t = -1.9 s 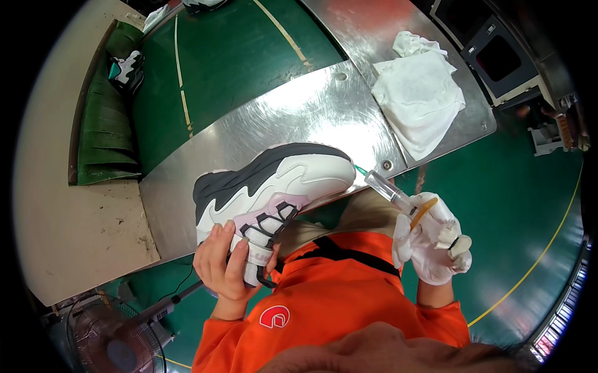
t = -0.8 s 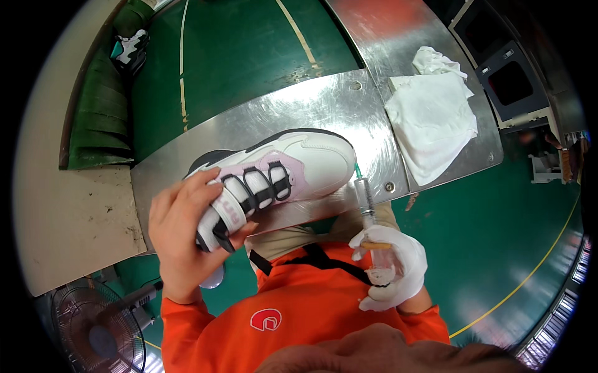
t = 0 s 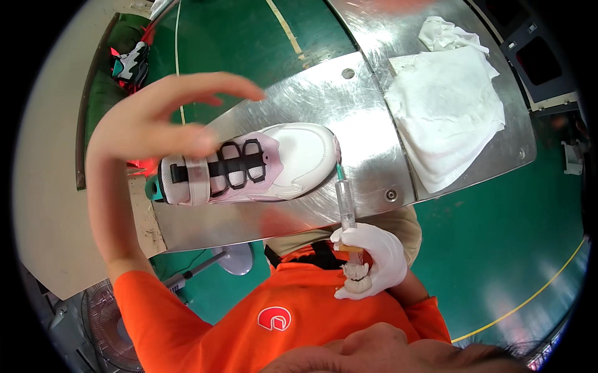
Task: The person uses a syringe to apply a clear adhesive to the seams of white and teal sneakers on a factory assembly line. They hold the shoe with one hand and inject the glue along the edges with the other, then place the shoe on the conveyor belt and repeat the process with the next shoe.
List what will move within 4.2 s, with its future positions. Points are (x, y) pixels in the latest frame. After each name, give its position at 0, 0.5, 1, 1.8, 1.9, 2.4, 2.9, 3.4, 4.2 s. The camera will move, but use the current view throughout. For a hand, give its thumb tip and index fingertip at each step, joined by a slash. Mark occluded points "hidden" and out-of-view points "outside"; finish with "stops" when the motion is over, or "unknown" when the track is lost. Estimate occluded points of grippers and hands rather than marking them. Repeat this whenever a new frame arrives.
clear glue syringe with teal tip: (347, 207) (355, 215) (110, 263) (189, 143) (200, 143) (220, 151) (257, 152) (394, 113) (425, 130)
white and lilac sneaker with teal last: (248, 166) (226, 189) (150, 257) (182, 185) (180, 185) (178, 188) (180, 190) (178, 174) outside
left hand: (218, 155)/(250, 95) (307, 182)/(319, 146) (116, 207)/(113, 145) (133, 150)/(151, 132) (134, 152)/(152, 134) (132, 151)/(149, 134) (137, 150)/(153, 134) (140, 128)/(155, 113) outside
right hand: (335, 286)/(341, 236) (367, 296)/(358, 246) outside/(146, 252) (221, 230)/(221, 133) (246, 233)/(226, 135) (276, 261)/(249, 141) (327, 246)/(298, 139) (366, 199)/(405, 126) (357, 180)/(394, 134)

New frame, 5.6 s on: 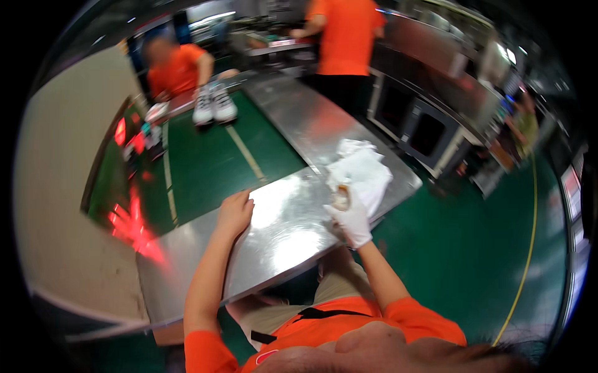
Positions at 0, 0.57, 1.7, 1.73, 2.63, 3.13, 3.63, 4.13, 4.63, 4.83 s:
clear glue syringe with teal tip: (341, 192) (341, 192) (350, 191) (350, 192) (346, 194) (345, 191) (346, 193) (345, 192) (383, 159) (379, 146)
right hand: (325, 207)/(337, 189) (324, 211)/(338, 191) (335, 208)/(348, 186) (334, 208)/(347, 186) (333, 204)/(346, 184) (332, 206)/(345, 184) (332, 206)/(344, 184) (331, 206)/(343, 184) (393, 162)/(384, 154) (397, 144)/(384, 144)

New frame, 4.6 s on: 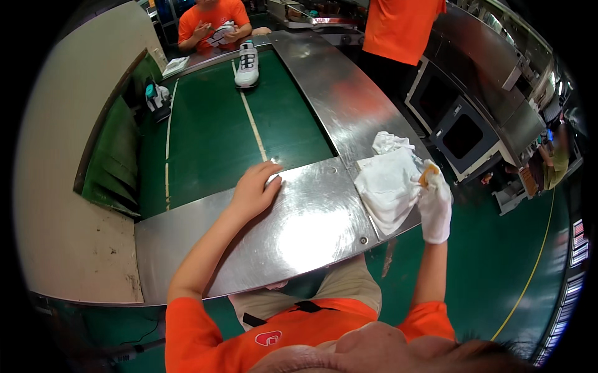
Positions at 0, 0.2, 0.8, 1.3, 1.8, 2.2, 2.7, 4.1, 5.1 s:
clear glue syringe with teal tip: (425, 172) (423, 152) (423, 179) (388, 205) (391, 199) (407, 201) (380, 200) (279, 218) (281, 218)
white and lilac sneaker with teal last: hidden hidden (337, 76) (351, 89) (285, 155) (249, 212) (249, 236) (221, 243) (221, 242)
left hand: (284, 177)/(286, 166) (346, 146)/(351, 137) (376, 151)/(379, 145) (347, 96)/(335, 76) (296, 163)/(266, 152) (283, 254)/(263, 233) (253, 249)/(246, 224) (247, 277)/(243, 273) (245, 277)/(242, 274)
right hand: (437, 180)/(427, 165) (444, 156)/(429, 151) (418, 191)/(419, 172) (361, 242)/(382, 210) (372, 224)/(389, 196) (387, 215)/(407, 192) (372, 230)/(377, 199) (363, 210)/(296, 211) (354, 209)/(299, 215)

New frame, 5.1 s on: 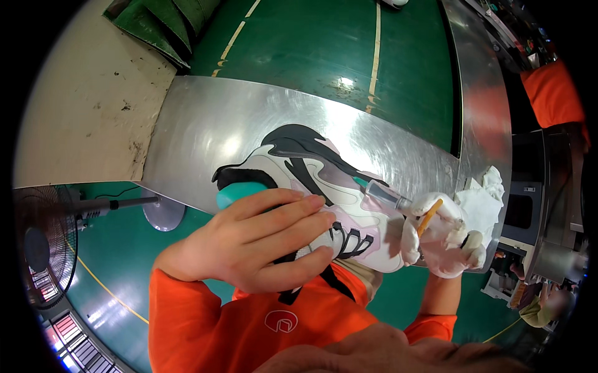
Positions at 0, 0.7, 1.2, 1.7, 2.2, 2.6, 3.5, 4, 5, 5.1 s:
clear glue syringe with teal tip: (392, 198) (409, 211) (424, 231) (427, 253) (426, 262) (418, 271) (404, 275) (377, 253) (450, 288) (477, 298)
white and lilac sneaker with teal last: (316, 196) (320, 204) (323, 210) (326, 220) (329, 228) (330, 228) (344, 229) (360, 203) (360, 228) (386, 250)
left hand: (310, 247)/(317, 252) (305, 251)/(311, 250) (303, 252)/(308, 249) (302, 257)/(298, 249) (300, 272)/(296, 277) (294, 269)/(292, 283) (305, 261)/(313, 259) (323, 216)/(325, 170) (436, 238)/(444, 199) (458, 245)/(471, 175)
right hand: (477, 269)/(408, 205) (487, 276)/(429, 207) (483, 292)/(438, 231) (472, 313)/(435, 255) (462, 321)/(428, 265) (440, 333)/(417, 273) (369, 347)/(400, 287) (336, 309)/(368, 274) (413, 369)/(444, 312) outside/(476, 322)

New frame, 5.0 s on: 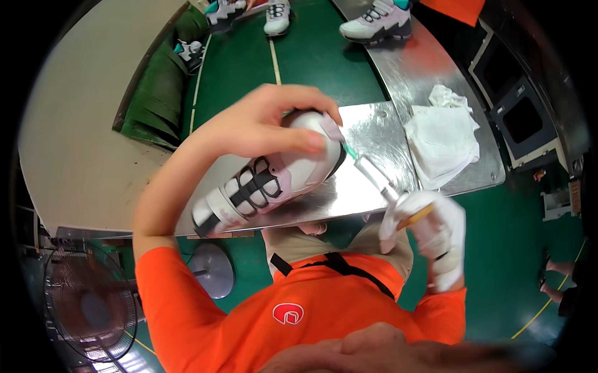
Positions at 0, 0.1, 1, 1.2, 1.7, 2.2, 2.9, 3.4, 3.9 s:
clear glue syringe with teal tip: (379, 181) (355, 154) (281, 119) (288, 94) (406, 140) (369, 167) (329, 145) (329, 140) (341, 129)
white and lilac sneaker with teal last: (273, 174) (274, 170) (268, 165) (273, 165) (266, 168) (286, 176) (271, 170) stops
left hand: (316, 147)/(325, 125) (274, 130)/(290, 96) (208, 118)/(223, 106) (208, 122)/(220, 112) (232, 221)/(220, 211) (275, 198)/(243, 161) (262, 157)/(231, 127) (273, 160)/(236, 125) (276, 159)/(238, 125)
right hand: (426, 298)/(387, 204) (449, 292)/(378, 174) (348, 151)/(295, 122) (360, 129)/(307, 94) (401, 196)/(416, 145) (343, 219)/(362, 169) (318, 191)/(309, 163) (325, 186)/(309, 165) (316, 171)/(319, 151)

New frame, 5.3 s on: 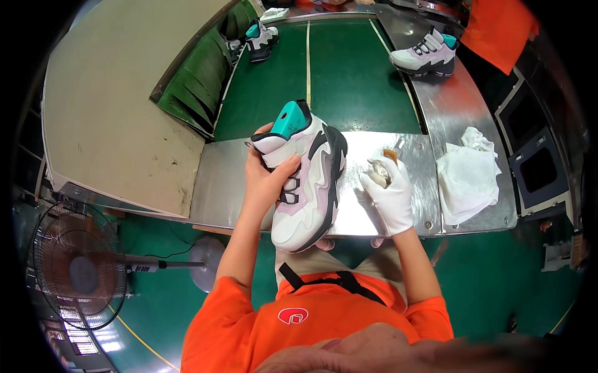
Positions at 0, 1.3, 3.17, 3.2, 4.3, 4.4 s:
clear glue syringe with teal tip: (391, 155) (461, 192) (446, 188) (446, 188) (442, 179) (447, 183)
white and lilac sneaker with teal last: (301, 177) (349, 29) stops
left hand: (298, 156)/(274, 127) (366, 39)/(339, 36) (342, 286)/(350, 265) (353, 299)/(359, 271) outside unknown
right hand: (364, 178)/(374, 160) (413, 193)/(440, 178) (422, 193)/(448, 177) stops

